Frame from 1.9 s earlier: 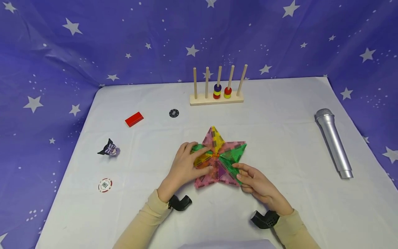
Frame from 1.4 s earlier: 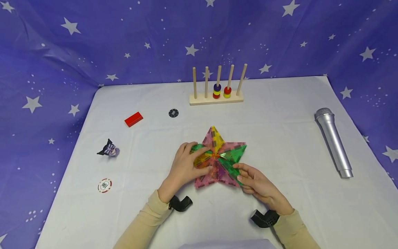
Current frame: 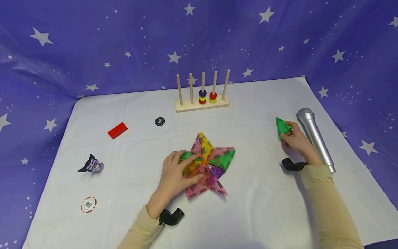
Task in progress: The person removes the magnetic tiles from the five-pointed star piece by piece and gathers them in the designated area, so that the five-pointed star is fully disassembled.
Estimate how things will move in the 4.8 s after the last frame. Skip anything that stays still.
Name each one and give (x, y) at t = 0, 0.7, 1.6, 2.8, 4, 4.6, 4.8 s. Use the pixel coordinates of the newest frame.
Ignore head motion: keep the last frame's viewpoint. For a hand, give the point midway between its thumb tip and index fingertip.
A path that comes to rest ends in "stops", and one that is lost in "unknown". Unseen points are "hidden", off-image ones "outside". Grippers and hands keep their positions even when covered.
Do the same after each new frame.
pink triangular magnetic tile: (217, 185) (217, 185) (217, 181) (262, 121) (259, 123) stops
right hand: (284, 128) (251, 154) (214, 187) (264, 121) (213, 171) (208, 174) (210, 175)

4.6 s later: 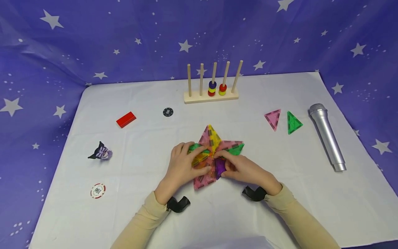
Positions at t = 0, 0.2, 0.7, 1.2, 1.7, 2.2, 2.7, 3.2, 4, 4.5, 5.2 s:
purple triangular magnetic tile: (220, 167) (221, 168) (224, 171) (230, 177) (252, 119) stops
pink triangular magnetic tile: (207, 178) (207, 178) (207, 178) (207, 178) (207, 178) (207, 178) (207, 178) (207, 178) (208, 178) (208, 177) (234, 134)
right hand: (216, 168) (219, 169) (223, 171) (228, 172) (256, 121) (252, 117) (247, 119) (227, 151) (209, 171) (211, 172) (238, 134)

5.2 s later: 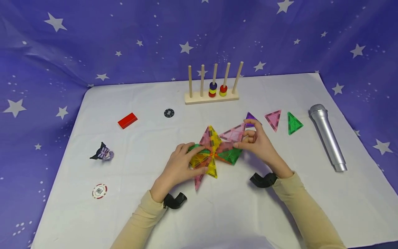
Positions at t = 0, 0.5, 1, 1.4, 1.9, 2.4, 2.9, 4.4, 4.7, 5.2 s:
pink triangular magnetic tile: (234, 134) (230, 119) (228, 120) (227, 121) (234, 123) (286, 140) (293, 147) stops
pink triangular magnetic tile: (198, 181) (198, 181) (198, 181) (198, 181) (198, 181) (198, 181) (198, 181) (199, 178) (196, 177) (253, 148)
left hand: (206, 159) (205, 159) (205, 160) (205, 160) (205, 161) (205, 161) (205, 161) (193, 156) stops
right hand: (238, 134) (234, 117) (233, 117) (231, 118) (240, 120) (292, 140) (303, 146) (197, 177) (197, 179) (254, 150)

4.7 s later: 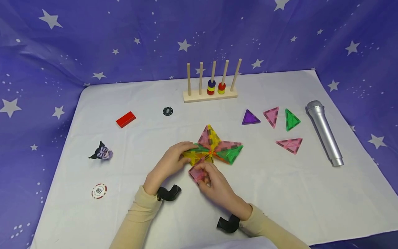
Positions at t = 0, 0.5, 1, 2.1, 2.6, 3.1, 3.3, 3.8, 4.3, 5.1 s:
pink triangular magnetic tile: (197, 174) (253, 144) (267, 145) stops
yellow triangular magnetic tile: (210, 166) (210, 166) (210, 166) (210, 166) (205, 166) (205, 169) (218, 159) (253, 142) (246, 145) (243, 143)
right hand: (197, 177) (254, 147) (272, 139) (214, 168) (202, 171) (206, 172) (221, 162) (254, 143) (245, 146) (229, 142)

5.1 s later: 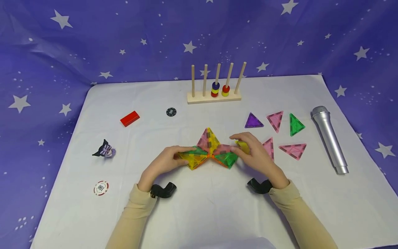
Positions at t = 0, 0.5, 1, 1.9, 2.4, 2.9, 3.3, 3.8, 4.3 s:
long yellow triangular magnetic tile: (194, 160) (193, 161) (192, 161) (191, 160) (191, 163) (181, 144) (189, 124) (194, 125) (194, 127)
left hand: (190, 156) (186, 157) (187, 157) (186, 159) (186, 161) (175, 143) (183, 122) (190, 123) (188, 128)
right hand: (230, 144) (205, 154) stops

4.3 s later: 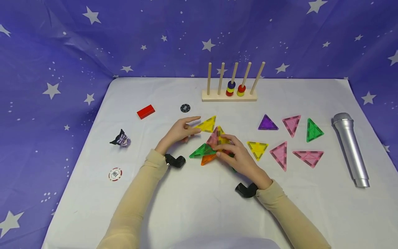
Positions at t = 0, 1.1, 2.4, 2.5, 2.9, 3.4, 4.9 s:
green triangular magnetic tile: (203, 151) (204, 151) (206, 150) (205, 151) (204, 151) (195, 145) (186, 127)
left hand: (200, 125) (201, 154) (203, 154) (202, 154) (201, 154) (192, 147) (202, 151)

